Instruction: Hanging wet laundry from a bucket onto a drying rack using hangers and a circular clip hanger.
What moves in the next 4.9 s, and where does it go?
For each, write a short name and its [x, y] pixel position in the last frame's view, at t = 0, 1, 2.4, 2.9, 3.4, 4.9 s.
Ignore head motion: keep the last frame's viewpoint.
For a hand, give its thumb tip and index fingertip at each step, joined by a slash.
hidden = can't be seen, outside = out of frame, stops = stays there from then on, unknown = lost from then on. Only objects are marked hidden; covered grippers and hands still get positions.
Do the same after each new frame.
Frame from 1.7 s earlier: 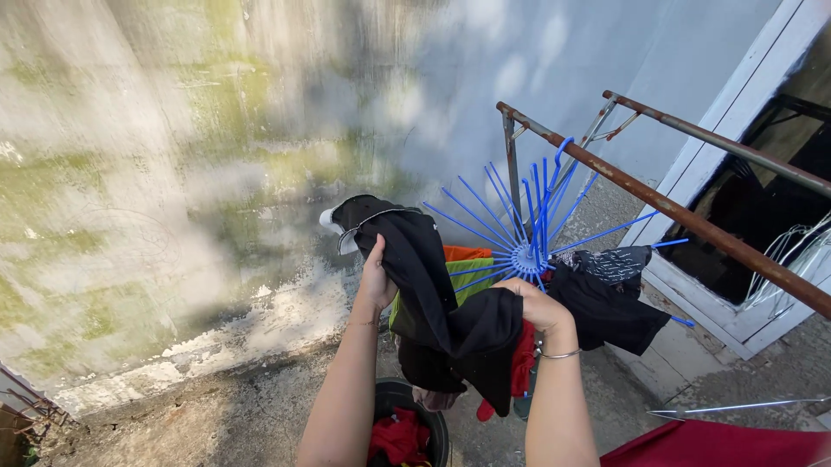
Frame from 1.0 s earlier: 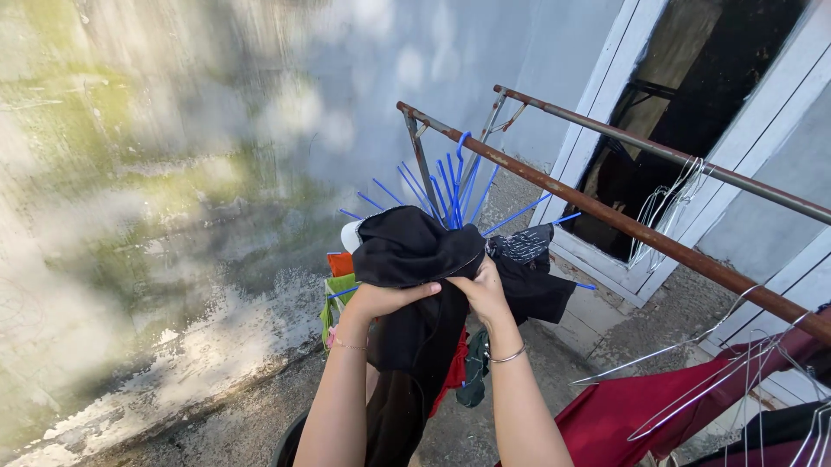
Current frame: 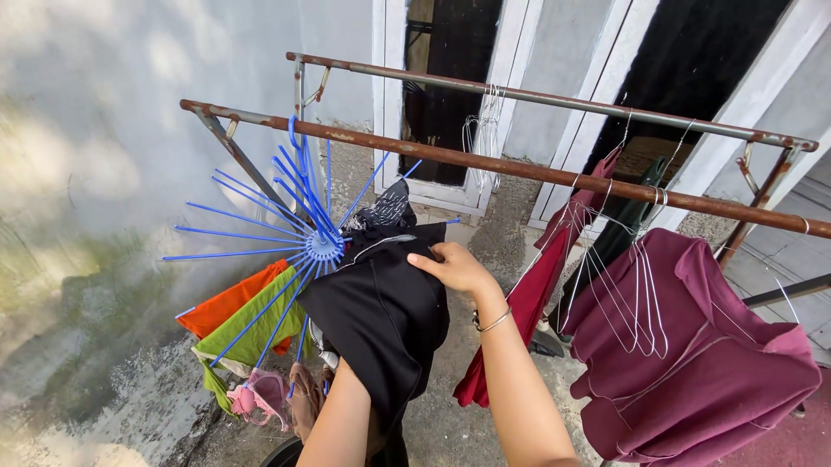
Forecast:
black garment: [383, 311] [400, 325] [399, 329] [406, 339] [341, 298] [293, 374]
wire hanger: hidden [633, 271] [652, 284] [630, 241] [326, 286] [167, 262]
left hand: [357, 304]/[375, 277] [379, 292]/[395, 273] [385, 290]/[402, 274] [371, 267]/[383, 245] [312, 228]/[316, 203] [207, 259]/[206, 221]
right hand: [412, 260]/[417, 252] [602, 221]/[607, 223] [653, 242]/[654, 244] [646, 201]/[635, 204] [327, 310]/[344, 304] [157, 210]/[193, 226]

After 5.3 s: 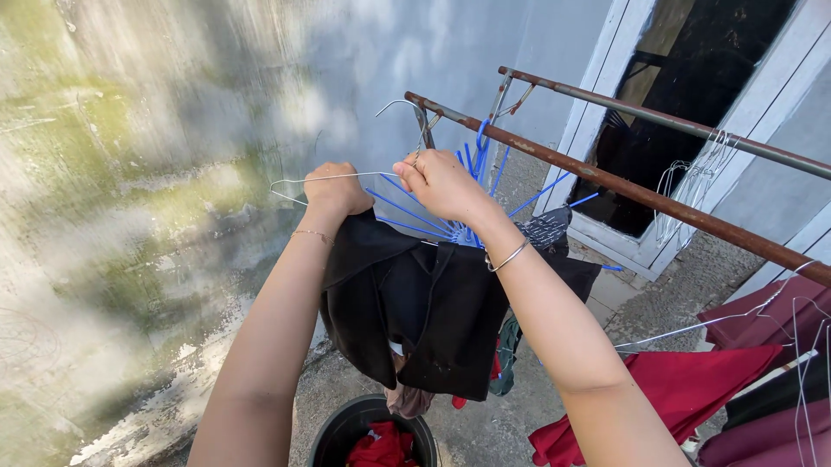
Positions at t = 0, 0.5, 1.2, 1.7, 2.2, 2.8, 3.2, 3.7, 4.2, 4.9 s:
black garment: [415, 305] [445, 321] [480, 377] [570, 430] [576, 421] [574, 388] [569, 381] [560, 365] stops
wire hanger: [390, 201] [426, 198] [508, 259] [664, 320] [697, 309] [662, 307] [657, 302] [641, 324] stops
left hand: [364, 201]/[347, 190] [451, 212]/[446, 206] [532, 217]/[492, 215] [613, 275]/[590, 241] [588, 324]/[631, 340] [608, 352]/[615, 325] [582, 372]/[583, 336] [433, 267]/[419, 247] [332, 342]/[318, 332] [349, 437]/[335, 432]
right hand: [395, 165]/[412, 189] [432, 147]/[445, 171] [532, 279]/[519, 277] [661, 296]/[654, 240] [697, 278]/[717, 248] [668, 280]/[677, 265] [674, 286]/[715, 298] [524, 230]/[544, 211] [404, 303]/[409, 282] [375, 401]/[373, 402]

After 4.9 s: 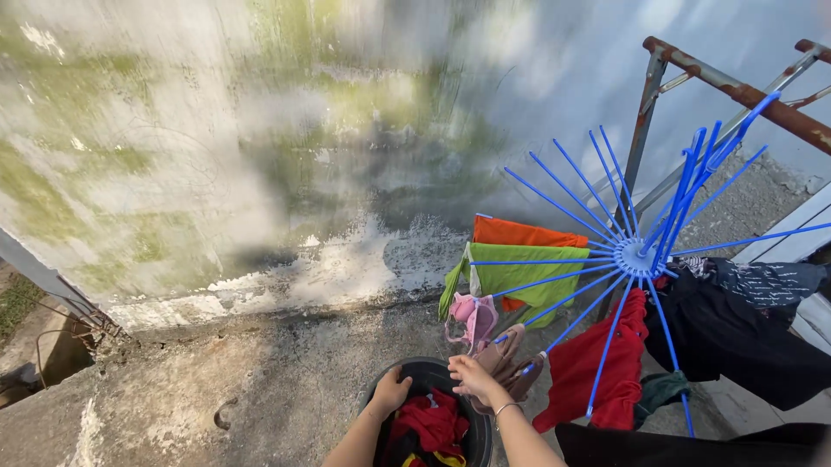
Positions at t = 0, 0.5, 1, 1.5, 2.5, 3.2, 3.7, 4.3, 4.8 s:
red shirt with yellow trim: [426, 425] [413, 418] [414, 418] [409, 444] hidden hidden hidden hidden hidden
left hand: [412, 376]/[401, 363] [413, 399]/[404, 382] [423, 428]/[413, 410] [426, 414]/[418, 401] [331, 250]/[346, 247] [371, 136]/[386, 142] [279, 143]/[291, 167] [508, 201]/[476, 74] [560, 84]/[541, 84]
right hand: [452, 357]/[448, 357] [430, 395]/[432, 376] [421, 422]/[431, 412] [421, 398]/[430, 395] [523, 197]/[522, 193] [416, 338]/[411, 256] [478, 150]/[460, 151] [482, 144]/[481, 135] [561, 223]/[561, 204]

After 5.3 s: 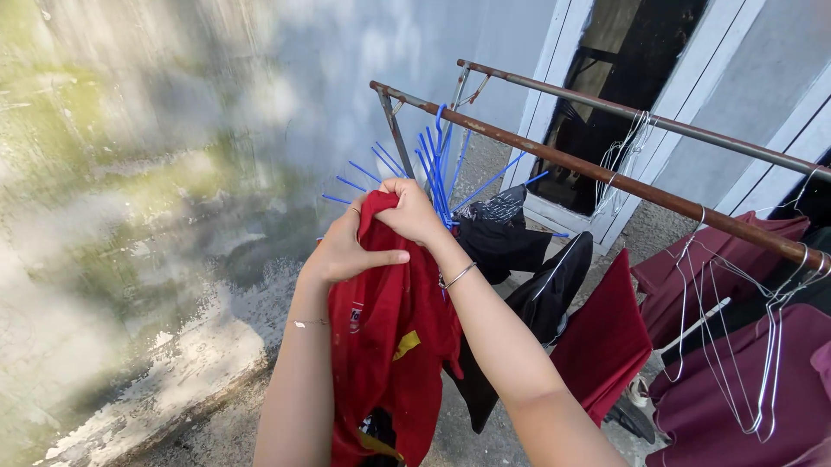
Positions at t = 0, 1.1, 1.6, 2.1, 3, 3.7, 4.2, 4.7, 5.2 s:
red shirt with yellow trim: [390, 331] [461, 332] [488, 341] [572, 352] [633, 385] [465, 363] [341, 357] [287, 369] [287, 377]
wire hanger: hidden hidden [806, 370] [799, 346] outside [569, 301] [422, 288] [326, 294] [300, 304]
left hand: [403, 273]/[374, 191] [463, 218]/[472, 226] [480, 238]/[487, 246] [592, 283]/[593, 292] [646, 289]/[653, 299] [501, 218]/[502, 248] [420, 261]/[403, 251] [315, 237]/[290, 245] [274, 289]/[257, 296]
right hand: [377, 210]/[384, 210] [656, 255]/[655, 261] [819, 321]/outside outside outside [546, 262]/[550, 280] [419, 240]/[416, 253] [344, 362]/[339, 332] [385, 254]/[388, 259]

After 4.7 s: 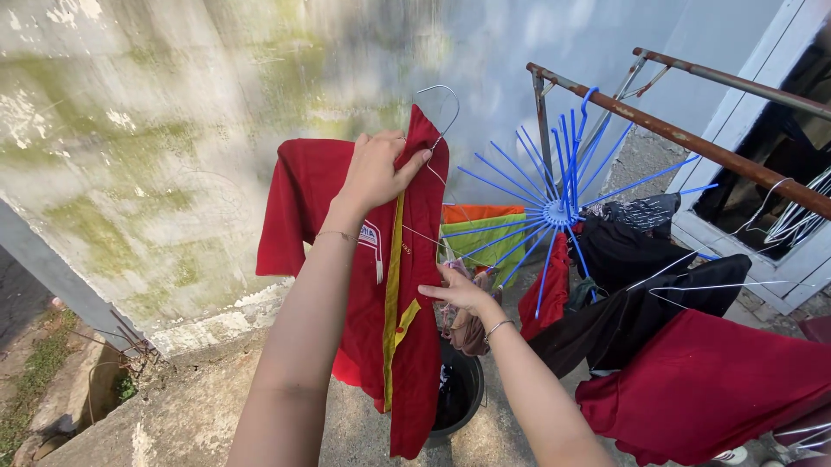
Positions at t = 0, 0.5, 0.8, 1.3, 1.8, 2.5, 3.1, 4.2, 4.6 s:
red shirt with yellow trim: [377, 266] [375, 273] [395, 272] [475, 273] [616, 338] outside outside outside outside
wire hanger: [422, 208] [400, 212] [417, 187] [470, 175] [743, 207] hidden hidden outside outside
left hand: [427, 157]/[406, 161] [386, 193]/[373, 195] [411, 185]/[400, 191] [462, 169]/[457, 173] [675, 221]/[645, 208] outside outside outside outside
right hand: [421, 288]/[424, 266] [482, 209]/[484, 215] [450, 189]/[443, 187] [500, 190]/[515, 192] [760, 247]/[778, 267] unknown

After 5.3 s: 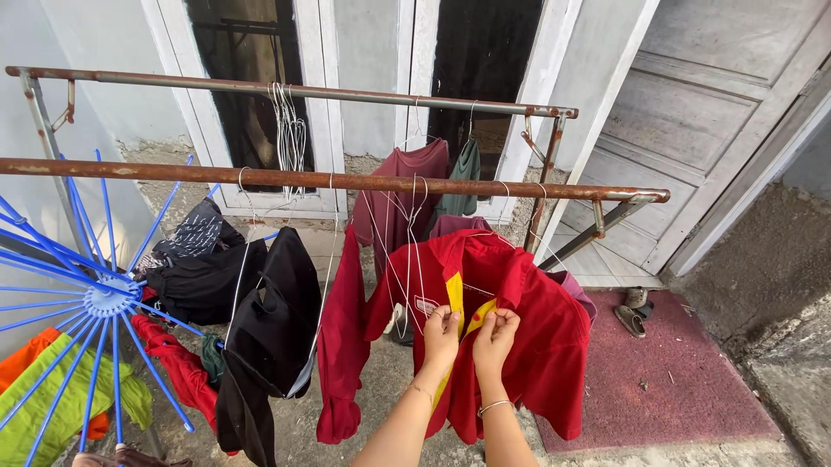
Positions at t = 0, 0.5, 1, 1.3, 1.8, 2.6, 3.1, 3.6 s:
red shirt with yellow trim: [487, 324] [482, 331] [482, 331] [482, 332] [484, 332] [475, 324] [478, 326] [474, 299]
left hand: [456, 311]/[458, 309] [454, 310]/[454, 307] [453, 308]/[454, 303] [452, 306]/[455, 303] [458, 308]/[456, 305] [452, 307]/[453, 300] [457, 312]/[452, 296] [437, 296]/[443, 289]
right hand: [494, 312]/[497, 312] [467, 313]/[475, 311] [464, 304]/[466, 308] [462, 304]/[465, 308] [461, 309]/[465, 307] [462, 302]/[465, 304] [459, 303]/[463, 305] [457, 265]/[454, 267]

